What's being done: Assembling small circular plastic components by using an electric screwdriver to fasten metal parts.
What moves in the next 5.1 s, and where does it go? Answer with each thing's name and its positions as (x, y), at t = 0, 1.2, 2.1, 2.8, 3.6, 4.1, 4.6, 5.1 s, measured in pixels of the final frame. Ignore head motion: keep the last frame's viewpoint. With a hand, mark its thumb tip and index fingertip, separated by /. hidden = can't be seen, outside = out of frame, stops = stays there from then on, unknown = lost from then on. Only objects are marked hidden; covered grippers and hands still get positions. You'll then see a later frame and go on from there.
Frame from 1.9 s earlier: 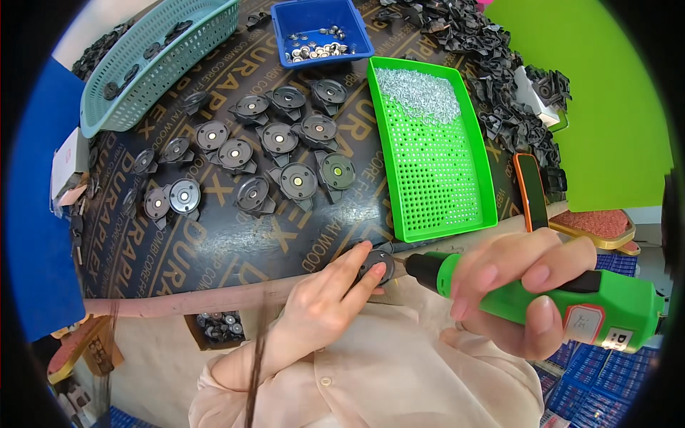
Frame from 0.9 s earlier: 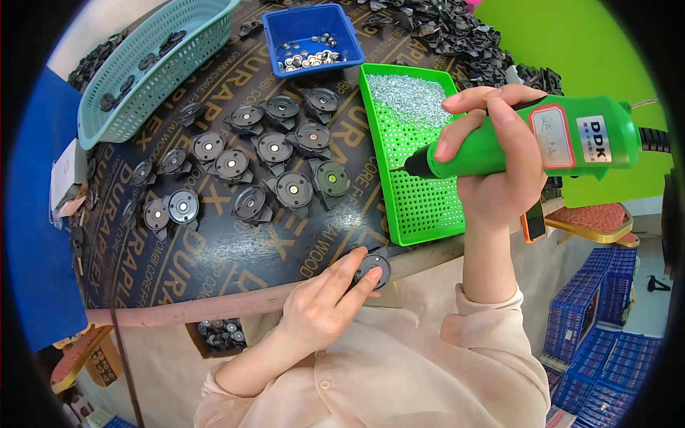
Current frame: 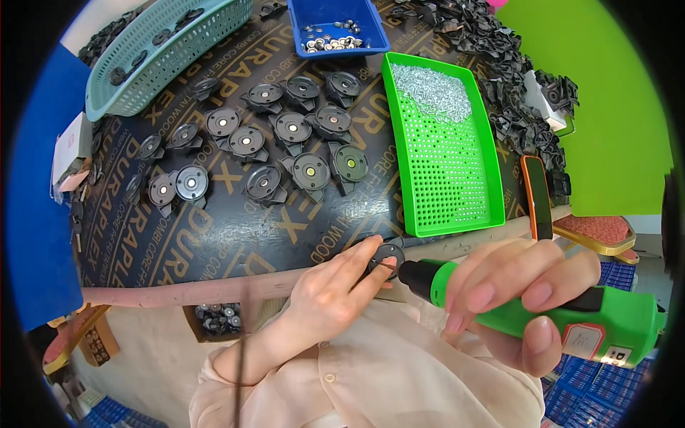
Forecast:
green electric screwdriver: (541, 307) (553, 132) (532, 332) (579, 210) (560, 141) (582, 205) (558, 284) (566, 161)
round black plastic component: (162, 189) (162, 189) (162, 189) (130, 200) (326, 255) (395, 254) stops
left hand: (383, 279)/(384, 258) (376, 277)/(384, 262) (375, 275)/(384, 253) (180, 222)/(164, 191) (302, 284)/(320, 262) (381, 276)/(391, 258) (375, 273)/(385, 259) (372, 274)/(383, 260)
right hand: (531, 333)/(543, 293) (531, 100)/(508, 77) (498, 362)/(519, 323) (611, 198)/(603, 158) (541, 106)/(532, 99) (621, 193)/(601, 154) (539, 300)/(542, 266) (576, 137)/(559, 117)

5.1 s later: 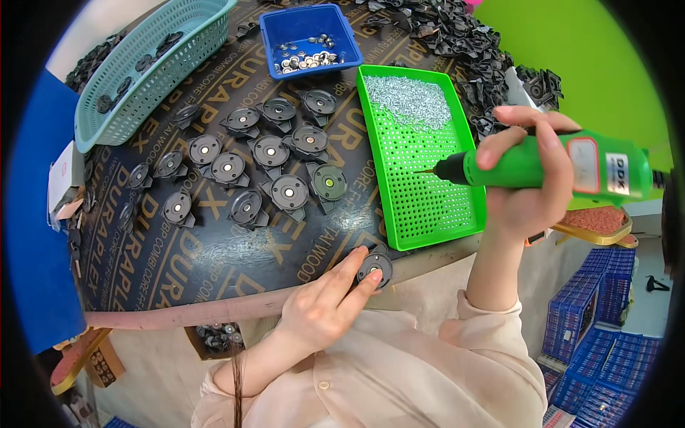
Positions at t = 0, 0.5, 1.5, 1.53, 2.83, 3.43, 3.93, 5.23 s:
green electric screwdriver: (548, 164) (544, 156) (516, 332) (517, 331) (533, 319) (558, 314) (565, 201) (542, 289)
round black plastic component: (376, 270) (375, 270) (376, 270) (376, 269) (374, 270) (328, 305) hidden hidden
round black plastic component: (178, 207) (178, 207) (178, 207) (178, 207) (178, 207) (178, 207) (175, 213) (373, 271)
left hand: (361, 288)/(369, 274) (364, 289)/(371, 273) (367, 285)/(371, 271) (366, 285)/(371, 271) (361, 286)/(373, 270) (326, 322)/(332, 302) (182, 240)/(178, 206) (365, 288)/(367, 270)
right hand: (557, 138)/(538, 118) (534, 118)/(520, 109) (476, 364)/(499, 321) (475, 364)/(498, 323) (537, 342)/(546, 306) (576, 347)/(595, 298) (591, 177)/(573, 144) (542, 301)/(543, 263)

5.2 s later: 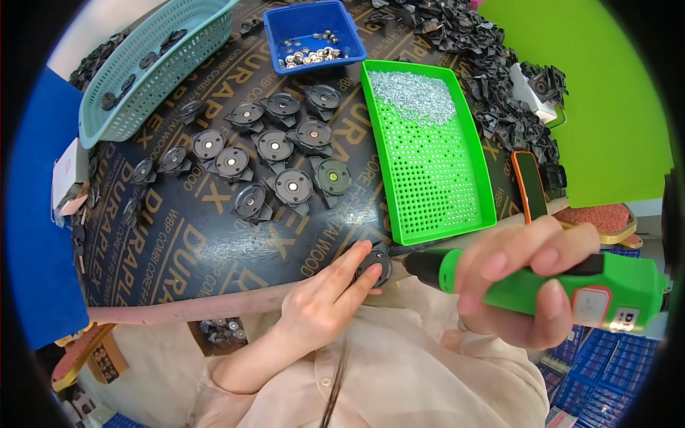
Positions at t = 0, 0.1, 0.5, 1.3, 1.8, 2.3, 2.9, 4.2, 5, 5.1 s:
green electric screwdriver: (546, 284) (536, 285) (566, 259) (545, 142) (516, 309) (545, 289) (539, 141) (540, 334) (537, 341) (535, 336)
left hand: (367, 284)/(369, 266) (366, 284)/(368, 267) (361, 284)/(372, 270) (359, 287)/(370, 269) (365, 289)/(370, 269) (367, 288)/(370, 268) (360, 287)/(371, 270) (376, 299)/(379, 265) (378, 299)/(390, 272) (376, 298)/(386, 263)
right hand: (546, 296)/(547, 257) (532, 298)/(531, 258) (593, 250)/(589, 216) (552, 115)/(530, 93) (519, 345)/(527, 296) (558, 306)/(549, 260) (525, 102)/(515, 93) (572, 372)/(583, 329) (575, 386)/(588, 348) (571, 379)/(583, 340)

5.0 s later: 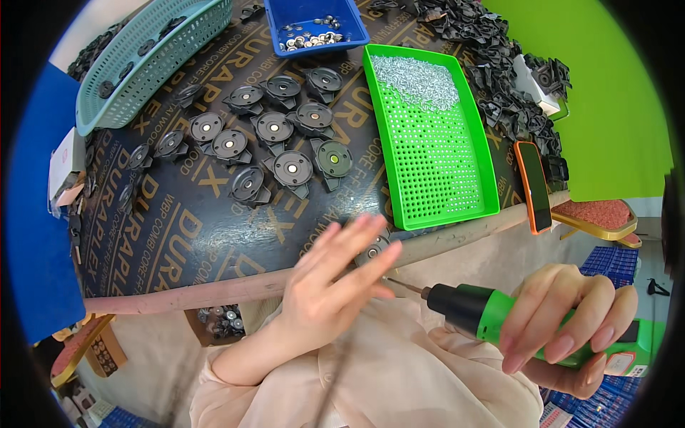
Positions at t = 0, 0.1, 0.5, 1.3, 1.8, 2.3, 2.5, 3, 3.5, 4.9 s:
green electric screwdriver: (546, 330) (544, 324) (532, 320) (581, 261) (561, 133) (552, 125) (558, 134) (544, 270) (574, 209) (526, 300)
round black plastic component: (126, 195) (126, 195) (126, 195) (126, 195) (306, 258) (370, 249) (370, 253) stops
left hand: (379, 286)/(393, 257) (377, 285)/(388, 248) (372, 275)/(377, 250) (143, 230)/(117, 205) (290, 276)/(296, 255) (355, 271)/(372, 255) (358, 272)/(373, 255) (368, 275)/(376, 256) (364, 275)/(373, 259) (373, 276)/(369, 259)
right hand: (584, 378)/(597, 338) (580, 370)/(593, 330) (518, 348)/(531, 308) (617, 265)/(620, 224) (553, 95)/(540, 83) (531, 88)/(521, 81) (566, 111)/(543, 84) (549, 290)/(551, 244) (600, 189)/(584, 144) (514, 333)/(525, 281)

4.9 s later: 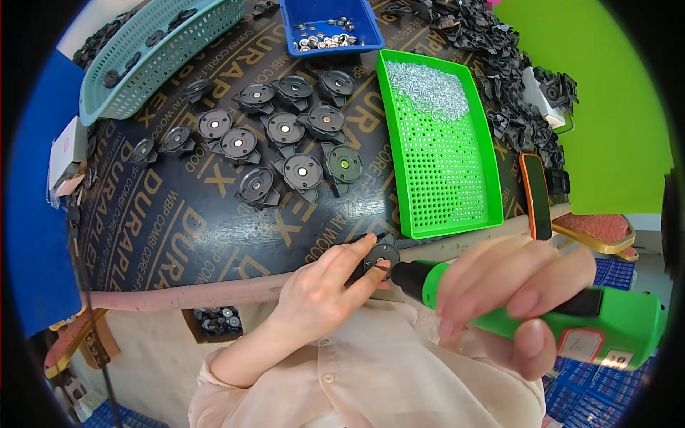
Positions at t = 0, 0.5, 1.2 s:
green electric screwdriver: (535, 310) (561, 140) (565, 289)
right hand: (523, 340)/(535, 293) (568, 123)/(548, 85) (607, 323)/(611, 277)

